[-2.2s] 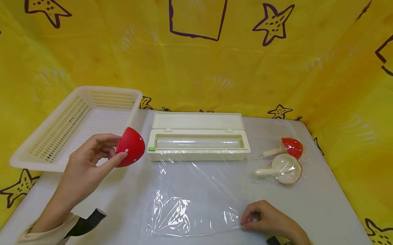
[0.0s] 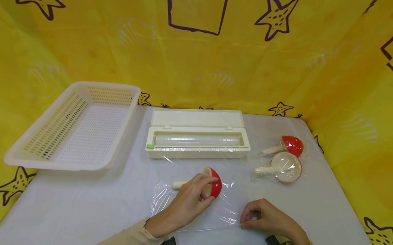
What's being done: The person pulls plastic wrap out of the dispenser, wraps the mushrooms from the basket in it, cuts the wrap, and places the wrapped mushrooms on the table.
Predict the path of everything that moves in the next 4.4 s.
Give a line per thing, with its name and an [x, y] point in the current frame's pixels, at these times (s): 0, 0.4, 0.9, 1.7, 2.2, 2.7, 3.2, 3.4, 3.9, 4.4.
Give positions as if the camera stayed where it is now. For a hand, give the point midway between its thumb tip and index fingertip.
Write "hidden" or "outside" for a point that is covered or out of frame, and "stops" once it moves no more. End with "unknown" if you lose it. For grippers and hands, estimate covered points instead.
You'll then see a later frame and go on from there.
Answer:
red-capped toy mushroom: [208, 182] [208, 181] [207, 183] [205, 183] [205, 183] [205, 183] [205, 180] [205, 179] [206, 174] [206, 174]
clear plastic wrap sheet: [200, 195] [200, 195] [200, 198] [198, 194] [199, 193] [200, 190] [200, 179] [200, 177] [199, 172] [199, 171]
left hand: [214, 191] [218, 188] [200, 192] [164, 219] [152, 224] [156, 208] [157, 185] [158, 178] [163, 167] [172, 167]
right hand: [242, 228] [240, 227] [240, 227] [240, 225] [242, 223] [244, 213] [246, 194] [243, 186] [237, 168] [230, 163]

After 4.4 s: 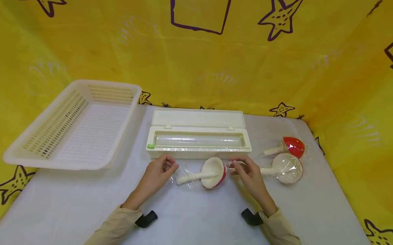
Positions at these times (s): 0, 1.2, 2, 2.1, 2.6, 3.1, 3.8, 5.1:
red-capped toy mushroom: [206, 174] [206, 171] [209, 176] [209, 175] [210, 172] [212, 173] [213, 168] [216, 130]
clear plastic wrap sheet: [200, 171] [198, 168] [198, 169] [198, 169] [199, 168] [199, 168] [199, 164] [198, 137]
left hand: [173, 167] [179, 181] [178, 187] [178, 187] [178, 181] [181, 183] [183, 176] [182, 133]
right hand: [231, 164] [220, 173] [216, 178] [216, 176] [214, 176] [216, 172] [214, 167] [218, 133]

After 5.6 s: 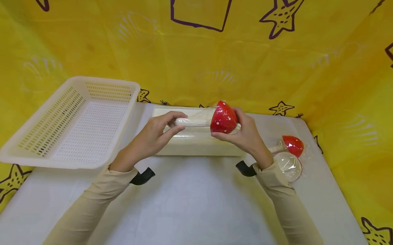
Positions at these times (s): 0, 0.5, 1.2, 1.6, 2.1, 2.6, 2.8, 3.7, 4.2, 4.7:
red-capped toy mushroom: [216, 119] [217, 114] [217, 109] [219, 107] [221, 106] [221, 116] [221, 124] [216, 158] [211, 171] [204, 176]
clear plastic wrap sheet: [198, 127] [198, 124] [199, 119] [199, 118] [200, 116] [200, 125] [201, 132] [198, 159] [196, 168] [193, 172]
left hand: [182, 124] [182, 118] [182, 114] [183, 113] [183, 112] [182, 119] [183, 126] [180, 165] [181, 176] [179, 185]
right hand: [217, 122] [219, 115] [221, 110] [223, 108] [225, 106] [224, 118] [223, 126] [218, 157] [213, 170] [210, 177]

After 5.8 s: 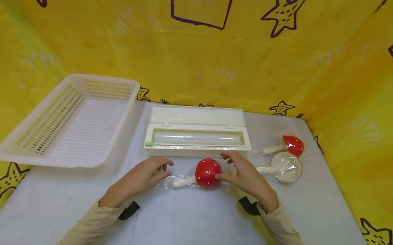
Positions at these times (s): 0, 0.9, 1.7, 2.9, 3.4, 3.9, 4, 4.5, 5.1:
green sliding cutter: [149, 144] [149, 144] [148, 144] [157, 144] [170, 144] [177, 145] [178, 145] [185, 145] [201, 145]
left hand: [168, 172] [147, 143] [150, 140] stops
right hand: [215, 166] [170, 145] [149, 146] [156, 145] [169, 147] [177, 146] [178, 147] [185, 147] [202, 148]

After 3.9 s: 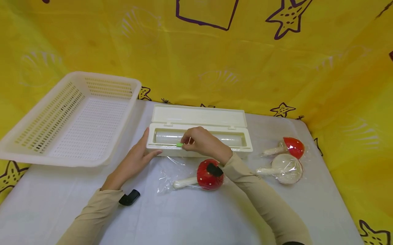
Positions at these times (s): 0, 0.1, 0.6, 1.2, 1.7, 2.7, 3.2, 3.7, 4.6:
clear plastic wrap sheet: [190, 175] [190, 175] [190, 175] [190, 175] [190, 175] [190, 175] [190, 175] [190, 175] [202, 174]
green sliding cutter: [179, 145] [180, 145] [187, 145] [203, 146] [221, 146] [240, 147] [249, 147] stops
left hand: [154, 138] [154, 138] [153, 138] [153, 138] [154, 138] [153, 138] [153, 138] [155, 142] [160, 153]
right hand: [179, 147] [180, 147] [187, 148] [204, 148] [221, 149] [242, 150] [249, 150] [245, 151] [241, 160]

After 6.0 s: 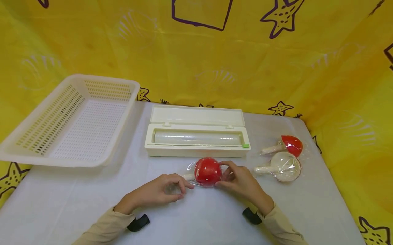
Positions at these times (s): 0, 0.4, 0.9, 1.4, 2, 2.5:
red-capped toy mushroom: [203, 174] [203, 174] [204, 176] [205, 186] [208, 173] hidden
clear plastic wrap sheet: [197, 175] [196, 177] [200, 177] [202, 186] [205, 174] hidden
left hand: [181, 198] [185, 179] [182, 183] [184, 183] [187, 175] unknown
right hand: [215, 177] [217, 185] [224, 176] [217, 177] [218, 175] unknown

